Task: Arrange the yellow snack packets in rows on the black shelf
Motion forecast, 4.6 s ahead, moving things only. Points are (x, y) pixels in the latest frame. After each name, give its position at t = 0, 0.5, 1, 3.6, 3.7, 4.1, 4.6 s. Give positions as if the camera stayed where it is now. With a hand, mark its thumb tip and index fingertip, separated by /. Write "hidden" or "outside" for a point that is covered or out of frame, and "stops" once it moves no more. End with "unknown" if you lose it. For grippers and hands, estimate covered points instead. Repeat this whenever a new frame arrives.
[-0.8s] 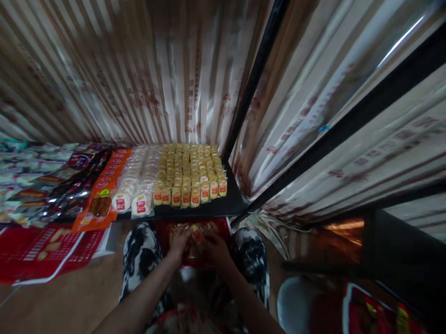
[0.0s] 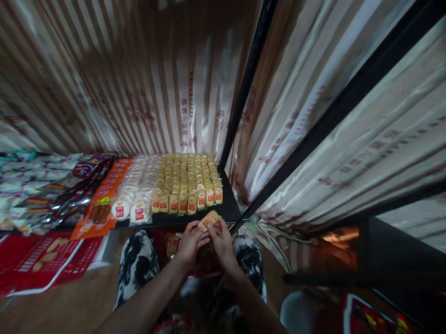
yellow snack packet with red label: (209, 221) (201, 207) (201, 203) stops
left hand: (203, 228)/(200, 224) (196, 219)/(197, 213) (196, 219)/(198, 211) unknown
right hand: (209, 224)/(211, 219) (206, 211)/(207, 199) (204, 210)/(202, 207) unknown

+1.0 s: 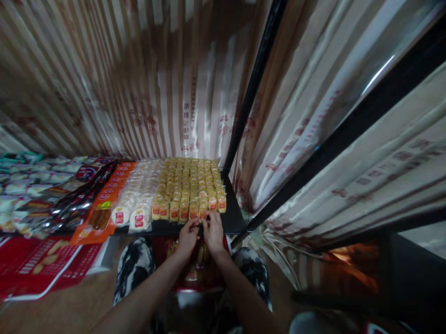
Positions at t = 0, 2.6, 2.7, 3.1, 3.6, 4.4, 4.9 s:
yellow snack packet with red label: hidden hidden hidden hidden (203, 250) (207, 250) (216, 238)

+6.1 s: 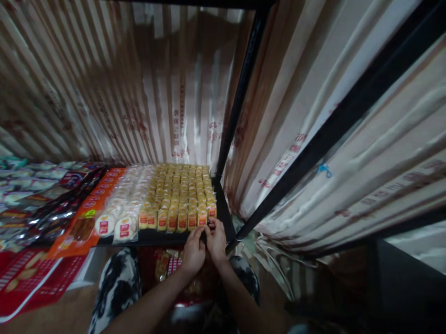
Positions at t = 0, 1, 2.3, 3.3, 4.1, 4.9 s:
left hand: (200, 244)/(205, 227) (204, 234)/(205, 219) (198, 232)/(194, 222) (188, 231)/(187, 221) (179, 231)/(177, 221) (167, 229)/(167, 219)
right hand: (207, 225)/(208, 219) (207, 222)/(213, 211) (204, 235)/(200, 219) (205, 231)/(200, 217) stops

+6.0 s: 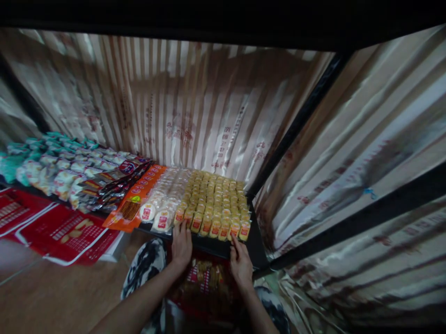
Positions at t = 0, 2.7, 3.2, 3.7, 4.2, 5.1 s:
yellow snack packet with red label: hidden hidden hidden (211, 270) (223, 268) (240, 249)

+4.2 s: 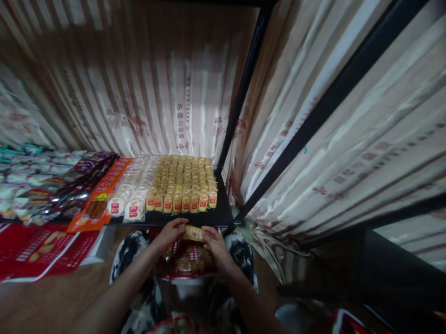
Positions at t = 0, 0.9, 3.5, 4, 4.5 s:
yellow snack packet with red label: (194, 234) (205, 215) (218, 165) (219, 167) (221, 163)
left hand: (187, 231)/(189, 222) (201, 208)/(199, 208) (217, 161)/(216, 162) (217, 161)/(217, 163) (220, 163)/(223, 163)
right hand: (202, 233)/(202, 230) (213, 211)/(208, 215) unknown

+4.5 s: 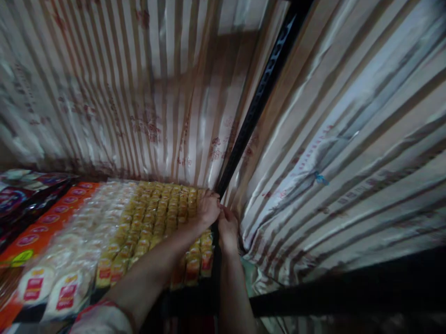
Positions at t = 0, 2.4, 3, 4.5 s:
yellow snack packet with red label: hidden outside outside (215, 206)
left hand: (216, 201)/(219, 199) outside outside/(153, 310) (214, 202)/(217, 200)

